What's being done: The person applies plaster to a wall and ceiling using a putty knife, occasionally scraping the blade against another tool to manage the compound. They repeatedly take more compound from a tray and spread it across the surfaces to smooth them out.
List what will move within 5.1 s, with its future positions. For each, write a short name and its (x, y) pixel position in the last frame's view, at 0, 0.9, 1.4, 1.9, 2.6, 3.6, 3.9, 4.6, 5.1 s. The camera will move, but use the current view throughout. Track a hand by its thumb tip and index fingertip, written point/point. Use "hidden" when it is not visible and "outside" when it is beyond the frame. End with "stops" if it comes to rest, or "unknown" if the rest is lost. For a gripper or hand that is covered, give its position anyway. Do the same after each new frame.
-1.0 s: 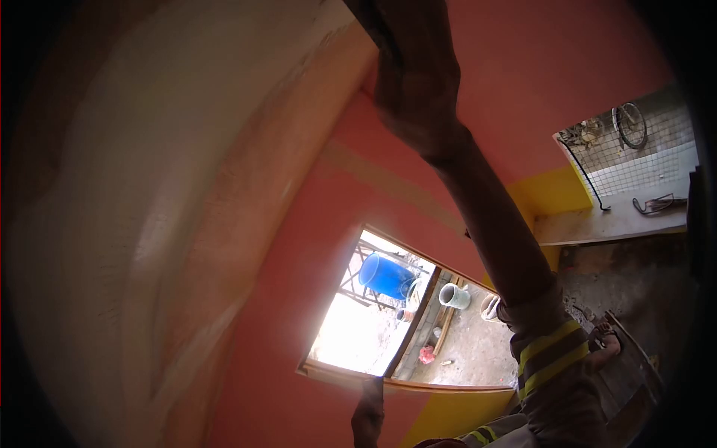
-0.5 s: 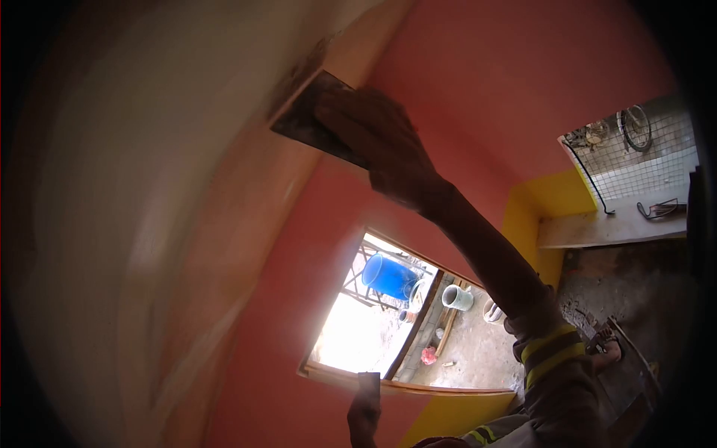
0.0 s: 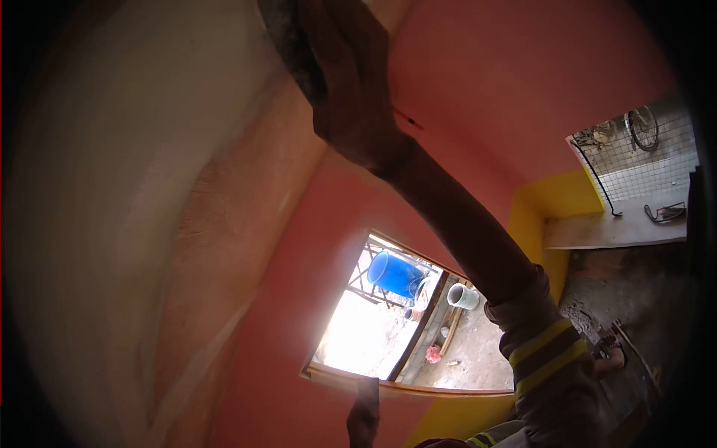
wide metal putty blade: (294, 47) (294, 115) (267, 70) (390, 8) (349, 72) (287, 45) (259, 154) outside (451, 10)
narrow metal putty knife: (369, 390) (370, 385) (370, 393) (369, 390) (376, 379) (378, 383) (373, 386) (385, 381) (387, 382)
left hand: (367, 400)/(369, 386) (369, 394)/(376, 384) (362, 399)/(374, 394) (363, 398)/(375, 392) (367, 390)/(375, 374) (367, 395)/(375, 379) (373, 398)/(379, 396) (388, 399)/(391, 397) (386, 391)/(384, 381)
right hand: (314, 53)/(300, 4) (321, 134)/(295, 99) (278, 59)/outside (397, 68)/outside (355, 114)/(341, 63) (270, 12)/outside (290, 172)/(259, 144) outside (453, 20)/outside

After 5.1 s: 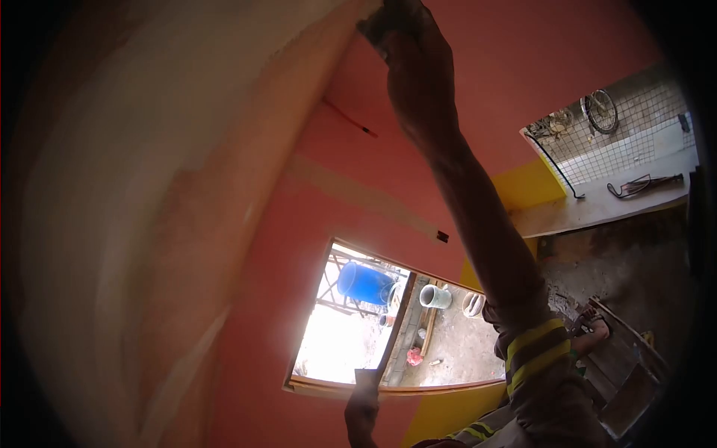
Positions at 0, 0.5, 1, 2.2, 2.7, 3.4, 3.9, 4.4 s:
wide metal putty blade: (383, 22) (322, 14) (112, 236) (238, 80) (387, 17) (225, 84) (356, 60) (312, 51)
narrow metal putty knife: (366, 380) (364, 384) (364, 395) (359, 397) stops
left hand: (367, 388)/(364, 379) (367, 395)/(359, 376) (358, 388)/(376, 394) (352, 393)/(373, 400) (353, 405)/(365, 401) (355, 391)/(370, 398) (349, 395)/(367, 408) (347, 399)/(366, 400)
right hand: (384, 31)/outside outside (206, 328)/(136, 242) (245, 132)/(206, 32) (395, 16)/outside (218, 143)/(238, 53) (359, 78)/(350, 51) (312, 63)/(312, 34)

